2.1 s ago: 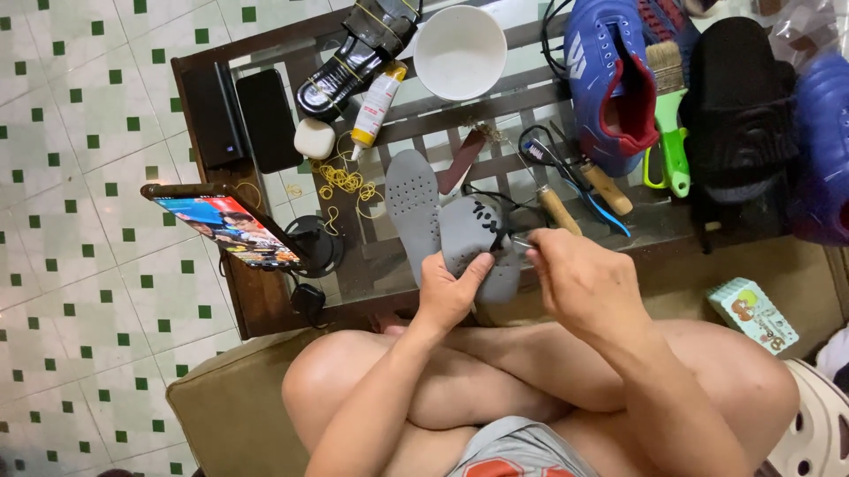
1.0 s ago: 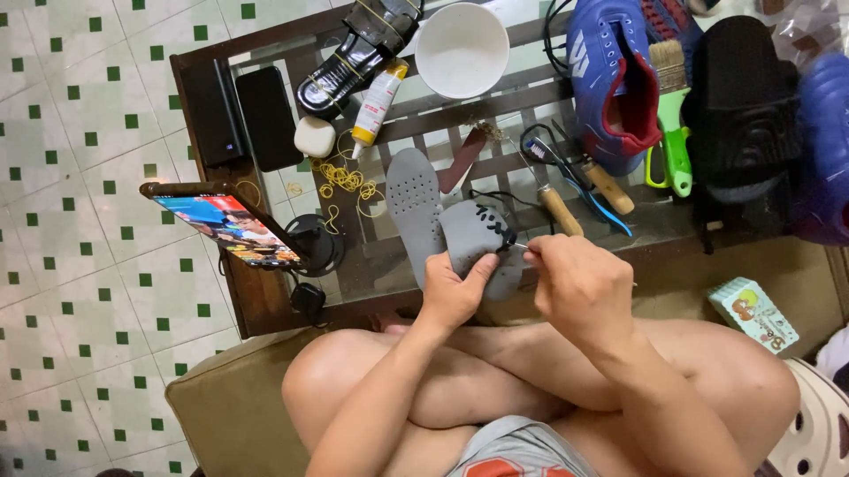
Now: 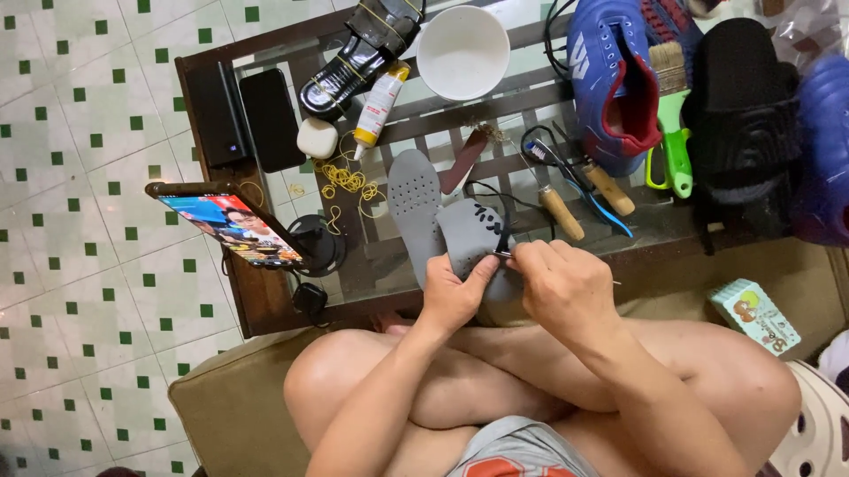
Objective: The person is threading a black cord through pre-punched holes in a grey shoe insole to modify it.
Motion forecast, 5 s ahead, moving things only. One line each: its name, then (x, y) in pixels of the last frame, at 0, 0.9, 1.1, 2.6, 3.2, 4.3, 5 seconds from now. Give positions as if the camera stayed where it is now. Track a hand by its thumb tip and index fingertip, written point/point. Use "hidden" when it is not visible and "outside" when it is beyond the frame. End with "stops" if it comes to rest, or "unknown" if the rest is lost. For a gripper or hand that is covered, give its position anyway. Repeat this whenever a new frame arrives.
grey insole with black stitching: (478, 248) (477, 241) (464, 267) (458, 218) (489, 199) (469, 216) (473, 222)
black cord: (503, 229) (506, 216) (496, 246) (478, 192) (510, 177) (498, 193) (490, 196)
metal tweezers: (507, 256) (511, 246) (496, 275) (487, 211) (517, 193) (501, 216) (507, 224)
left hand: (493, 258)/(492, 268) (494, 250)/(491, 259) (484, 278)/(479, 292) (475, 214)/(474, 220) (505, 194)/(507, 203) (485, 218)/(486, 222) (481, 231)/(482, 230)
right hand: (522, 255)/(520, 262) (519, 250)/(526, 244) (506, 279)/(511, 283) (487, 214)/(497, 210) (521, 195)/(530, 193) (502, 211)/(515, 218) (519, 228)/(520, 222)

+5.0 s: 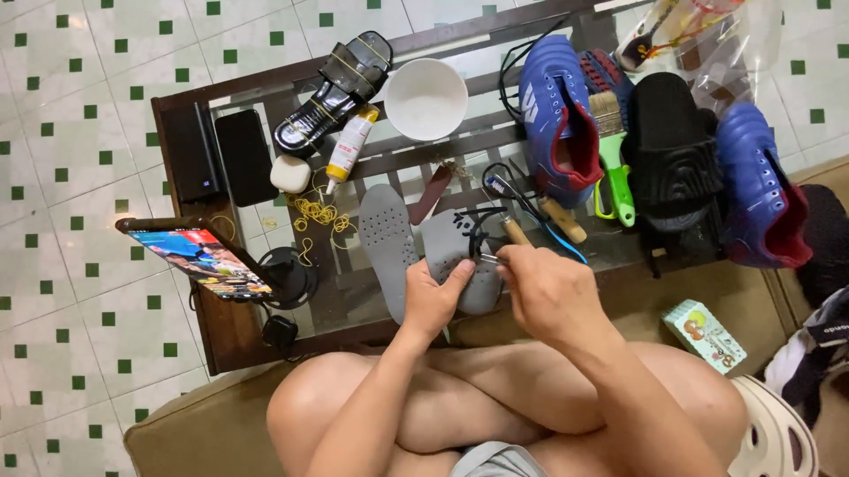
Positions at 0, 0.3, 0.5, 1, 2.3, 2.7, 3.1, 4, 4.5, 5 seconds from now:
grey insole with black stitching: (460, 254) (462, 254) (462, 254) (507, 254) (477, 257) (507, 246) (497, 259) (484, 267) (488, 270) (485, 278)
black cord: (476, 233) (479, 232) (483, 233) (527, 231) (523, 209) (521, 224) (509, 271) (499, 287) (499, 291) (493, 294)
metal tweezers: (492, 260) (490, 260) (493, 261) (530, 262) (577, 241) hidden hidden (521, 267) (521, 266) (513, 273)
left hand: (467, 264)/(468, 263) (472, 263)/(472, 262) (478, 264)/(477, 265) (519, 266)/(521, 261) (491, 263)/(430, 202) (492, 282)/(470, 221) (511, 255)/(501, 237) (496, 261)/(484, 249) (492, 268)/(492, 251) (491, 268)/(492, 258)
right hand: (503, 263)/(504, 258) (498, 266)/(503, 259) (496, 259)/(504, 252) (538, 256)/(542, 267) (583, 256)/(580, 223) (551, 254)/(535, 247) (536, 246)/(530, 252) (532, 268)/(536, 270) (532, 269)/(539, 274) (520, 270)/(534, 278)

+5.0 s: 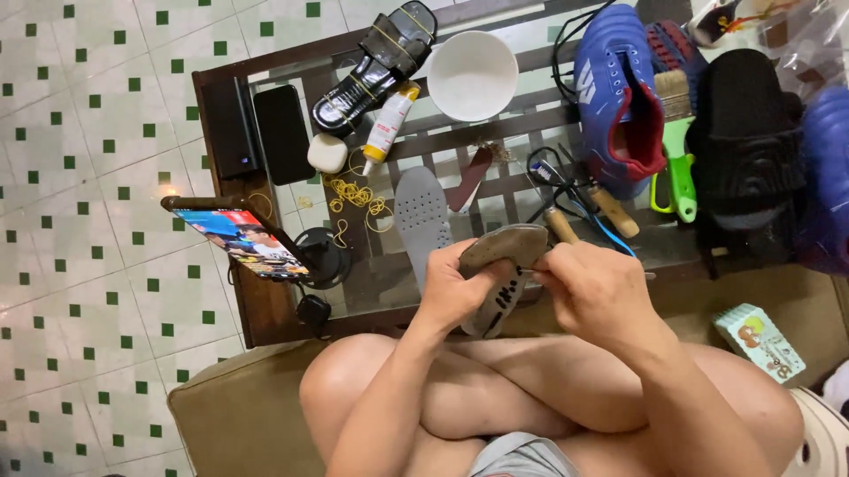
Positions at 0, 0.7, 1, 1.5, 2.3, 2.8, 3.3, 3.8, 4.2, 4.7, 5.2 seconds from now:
black cord: (507, 291) (509, 298) (513, 282) (520, 271) (517, 288) (523, 292) (520, 274) (519, 282) stops
metal tweezers: (528, 270) (526, 269) (554, 248) (535, 263) (542, 261) (535, 261) (544, 258) (546, 272) (544, 274) (535, 278) (532, 294)
left hand: (505, 264)/(506, 253) (506, 258)/(501, 250) (503, 251)/(495, 243) (507, 246)/(497, 236) (510, 253)/(497, 255) (521, 263)/(508, 251) (508, 254)/(502, 243) (506, 260)/(501, 245) (516, 265)/(509, 252) (517, 262)/(511, 253) (514, 259)/(502, 251)
right hand: (536, 267)/(551, 276) (536, 261)/(539, 271) (564, 254)/(558, 246) (548, 276)/(537, 259) (562, 267)/(564, 269) (569, 261)/(554, 267) (570, 267)/(571, 279) (569, 270)/(576, 310) (561, 273)/(567, 308) (547, 280)/(558, 307) (550, 294)/(561, 310)

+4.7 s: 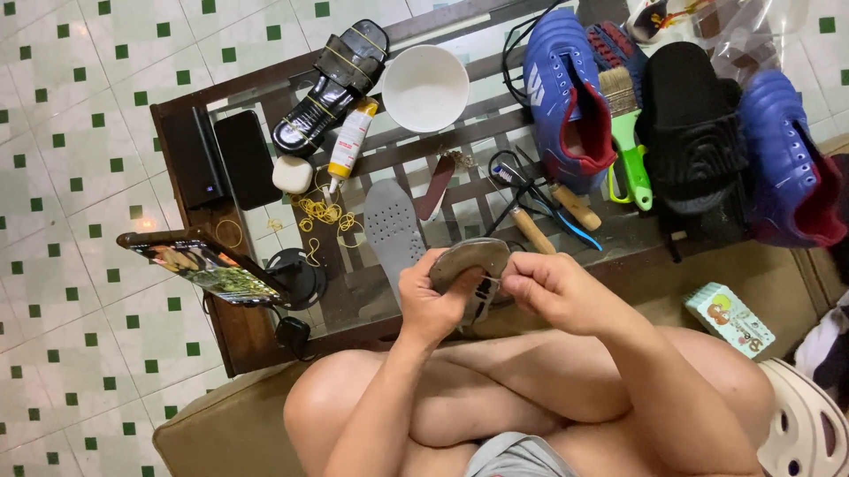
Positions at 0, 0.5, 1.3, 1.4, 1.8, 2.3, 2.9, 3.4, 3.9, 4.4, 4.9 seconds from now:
grey insole with black stitching: (472, 278) (466, 276) (468, 290) stops
metal tweezers: (495, 280) (493, 296) (503, 270) (502, 271) (502, 273) (508, 268) (503, 274) (502, 274) (499, 273) (505, 263) (500, 268)
right hand: (507, 280)/(520, 306) (509, 294)/(523, 308) (514, 275)/(523, 272) (518, 271)/(526, 275) (536, 271)/(526, 283) (538, 261)/(529, 274) (518, 270)/(524, 276) (529, 271)/(523, 278) (539, 282)/(522, 277) (528, 259)/(528, 266) (526, 262)/(523, 274)

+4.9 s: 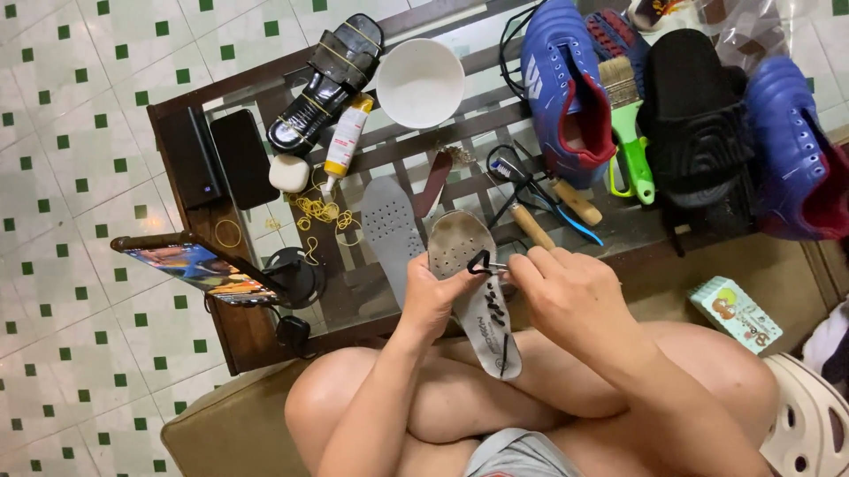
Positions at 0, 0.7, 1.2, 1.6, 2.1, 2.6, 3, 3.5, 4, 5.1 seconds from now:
black cord: (482, 270) (480, 283) (460, 271) (457, 267) (463, 268) (472, 269) (473, 282) (468, 283) (466, 280) (472, 286)
right hand: (525, 261)/(523, 274) (536, 268)/(519, 271) (513, 259)/(515, 255) (507, 265)/(511, 261) (503, 263)/(510, 264) (505, 262)/(505, 264) (531, 270)/(512, 268) (518, 257)/(517, 256) (512, 258)/(515, 266) (518, 262)/(518, 254)

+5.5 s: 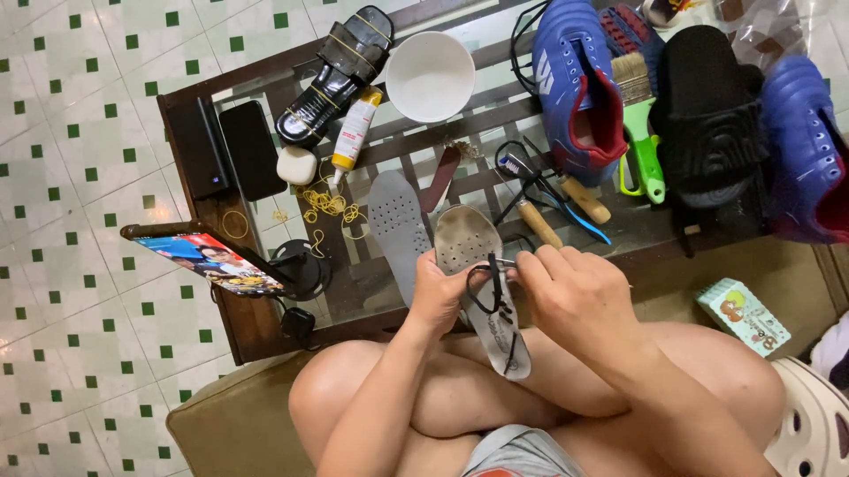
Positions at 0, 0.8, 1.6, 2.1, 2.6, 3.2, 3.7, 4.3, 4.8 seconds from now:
grey insole with black stitching: (483, 288) (481, 283) (507, 249) (509, 243) (506, 246) (489, 258) (476, 265) (467, 271) (462, 268)
black cord: (487, 284) (497, 287) (552, 250) (557, 244) (552, 248) (534, 257) (519, 264) (502, 262) (492, 267)
metal tweezers: (505, 264) hidden hidden hidden hidden hidden hidden hidden (484, 258)
left hand: (491, 266)/(480, 257) (487, 266)/(478, 253) (337, 273)/(305, 268) (308, 260)/(224, 275) (368, 278)/(319, 253) (458, 270)/(433, 213) (476, 271)/(477, 248) (470, 259)/(470, 252) (465, 257)/(463, 250)
right hand: (521, 262)/(525, 263) (496, 269)/(503, 272) (541, 235)/(538, 242) (550, 234)/(545, 232) (544, 237)/(541, 235) (524, 244)/(521, 251) (508, 253)/(505, 255) (490, 263)/(486, 263) (501, 264)/(497, 260)

